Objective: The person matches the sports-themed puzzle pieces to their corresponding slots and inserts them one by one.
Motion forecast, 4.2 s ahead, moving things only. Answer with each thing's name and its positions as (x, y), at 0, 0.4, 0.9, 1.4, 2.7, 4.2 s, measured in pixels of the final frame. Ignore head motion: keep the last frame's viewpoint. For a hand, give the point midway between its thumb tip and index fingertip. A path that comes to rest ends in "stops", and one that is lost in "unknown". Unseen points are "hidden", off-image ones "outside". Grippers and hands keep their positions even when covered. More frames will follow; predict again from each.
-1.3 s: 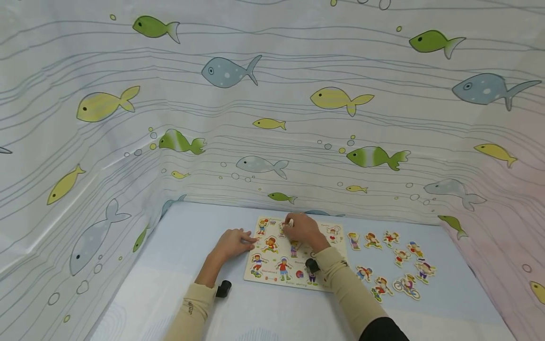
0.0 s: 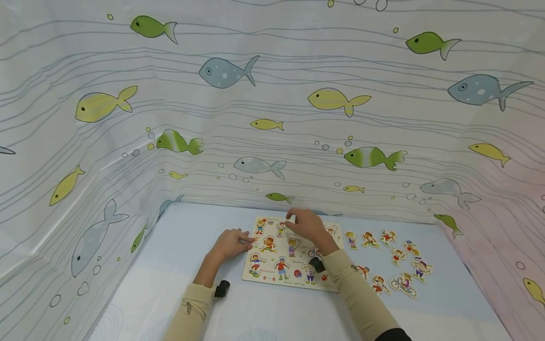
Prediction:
right hand: (281, 224) (284, 225) (288, 227) (294, 230) (320, 234) (347, 234)

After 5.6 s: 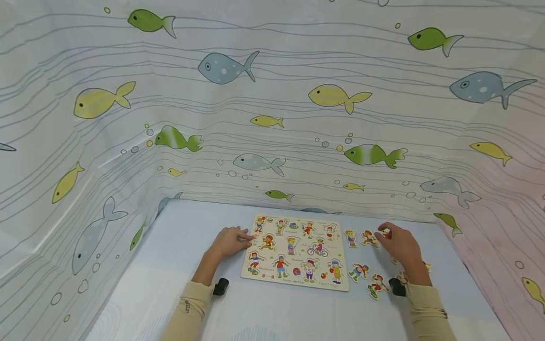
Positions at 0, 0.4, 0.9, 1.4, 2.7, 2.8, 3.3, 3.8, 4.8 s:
right hand: (373, 235) (378, 235) (384, 235) (385, 235) (387, 238) (386, 238) (387, 238) (389, 236) (383, 228)

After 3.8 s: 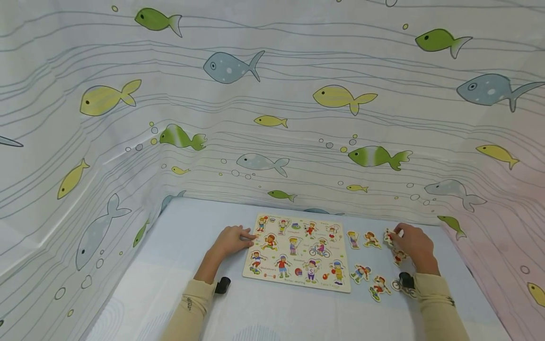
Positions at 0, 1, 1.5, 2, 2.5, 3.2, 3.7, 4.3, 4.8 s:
puzzle piece of a soccer player in red: (390, 236) (387, 230) (378, 227) (369, 227) (361, 227) (349, 227) (339, 228) (328, 229) (321, 230)
right hand: (392, 238) (386, 230) (375, 226) (365, 227) (358, 226) (345, 226) (336, 227) (326, 228) (317, 229)

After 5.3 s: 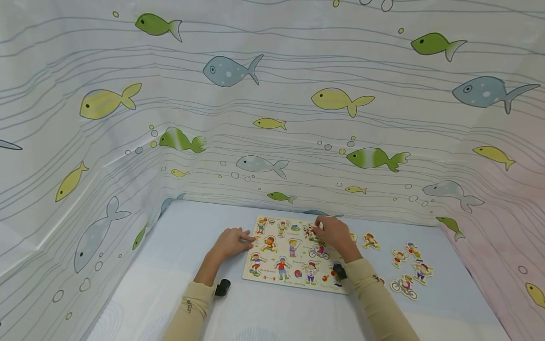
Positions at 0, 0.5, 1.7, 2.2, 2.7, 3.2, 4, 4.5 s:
right hand: (310, 230) (307, 230) (304, 232) (305, 232) (308, 232) (312, 233) (318, 236) (322, 238)

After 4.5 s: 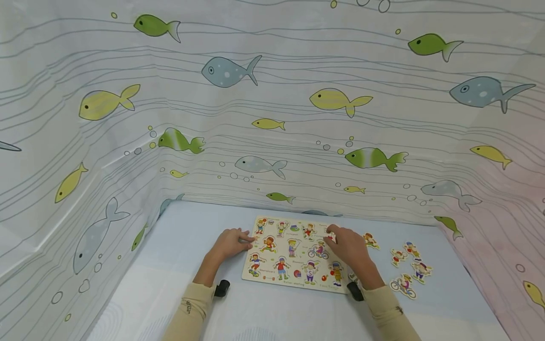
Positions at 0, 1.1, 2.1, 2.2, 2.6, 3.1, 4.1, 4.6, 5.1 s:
right hand: (321, 238) (338, 244) (361, 247) (364, 248) (374, 249) (381, 250) (384, 252) (389, 255) (394, 258)

